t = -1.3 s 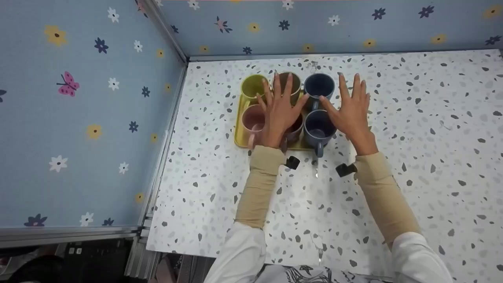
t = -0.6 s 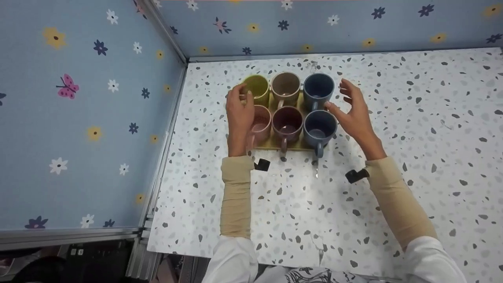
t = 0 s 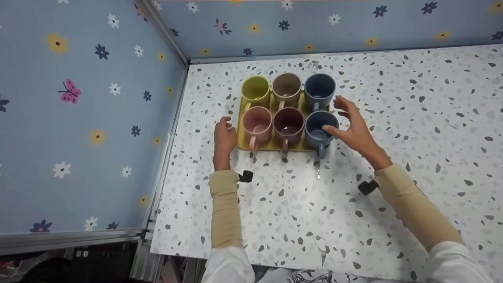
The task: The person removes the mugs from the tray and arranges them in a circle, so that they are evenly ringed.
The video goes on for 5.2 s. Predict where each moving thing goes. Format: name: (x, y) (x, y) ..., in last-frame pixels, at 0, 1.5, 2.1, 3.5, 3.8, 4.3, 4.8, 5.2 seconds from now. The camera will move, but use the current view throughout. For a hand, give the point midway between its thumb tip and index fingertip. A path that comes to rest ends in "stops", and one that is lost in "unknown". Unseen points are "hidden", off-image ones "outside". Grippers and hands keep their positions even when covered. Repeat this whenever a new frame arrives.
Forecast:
blue mug: (321, 129) (325, 127) (342, 118) (398, 104) (405, 104) (411, 106) stops
left hand: (226, 119) (231, 129) stops
right hand: (324, 109) (319, 121) (337, 111) (395, 95) (403, 94) (409, 94) stops

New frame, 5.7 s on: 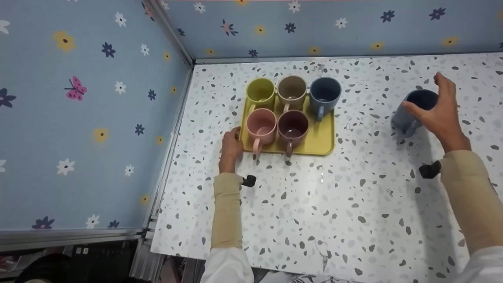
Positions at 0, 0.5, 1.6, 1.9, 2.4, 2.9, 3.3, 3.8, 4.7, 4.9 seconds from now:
blue mug: (325, 94) (325, 94) (325, 94) (325, 94) (325, 94) (324, 93) (324, 94) (330, 96) (351, 108) (358, 111)
right hand: (414, 85) (390, 74) (343, 83) (334, 88) (323, 89) (320, 87) (319, 88) (326, 90) (347, 101) (354, 104)

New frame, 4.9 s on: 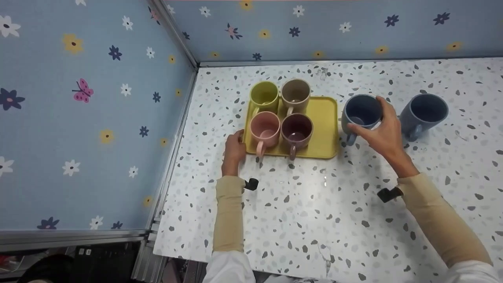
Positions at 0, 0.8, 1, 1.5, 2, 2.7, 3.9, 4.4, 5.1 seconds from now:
blue mug: (362, 115) (392, 130) (397, 133) (406, 141) (420, 143) (431, 146) stops
right hand: (358, 107) (387, 123) (391, 126) (400, 133) (416, 136) (428, 139) (438, 135) (421, 113) (359, 102)

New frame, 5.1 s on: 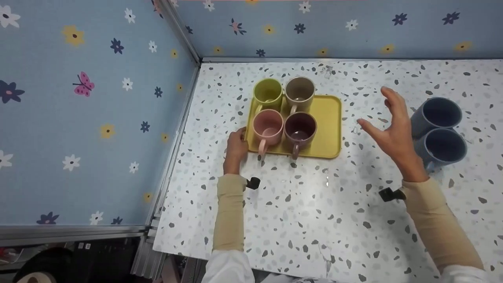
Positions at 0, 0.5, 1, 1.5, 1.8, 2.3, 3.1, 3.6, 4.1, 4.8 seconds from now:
maroon mug: (299, 130) (299, 130) (299, 130) (300, 130) (300, 131) (303, 133) (334, 131) (357, 133) (379, 143) (393, 153)
right hand: (365, 102) (334, 107) (307, 118) (294, 123) (293, 125) (297, 127) (327, 125) (350, 128) (373, 137) (386, 146)

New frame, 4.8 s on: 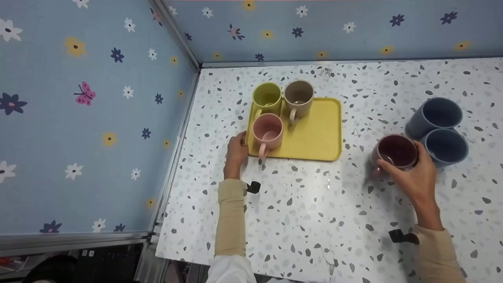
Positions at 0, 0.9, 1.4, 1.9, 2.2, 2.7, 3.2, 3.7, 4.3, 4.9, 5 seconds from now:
maroon mug: (394, 155) (399, 159) (403, 161) stops
right hand: (387, 148) (396, 151) (403, 156) (404, 157) (406, 158) (408, 151) (380, 125) (346, 103) (321, 89) (301, 92) (298, 92)

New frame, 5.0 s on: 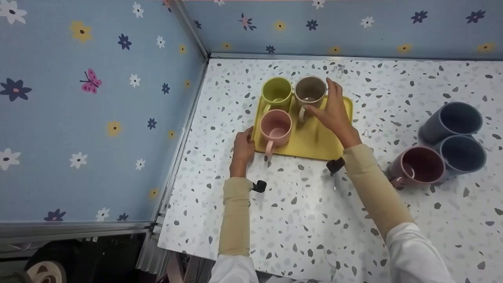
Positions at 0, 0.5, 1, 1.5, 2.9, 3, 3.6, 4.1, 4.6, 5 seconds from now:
beige mug: (310, 94) (309, 94) (318, 97) (337, 105) (376, 142) (376, 143) (380, 146) stops
right hand: (310, 89) (303, 85) (314, 89) (335, 96) (371, 130) (370, 131) (374, 134) (375, 137) (374, 137) (374, 127)

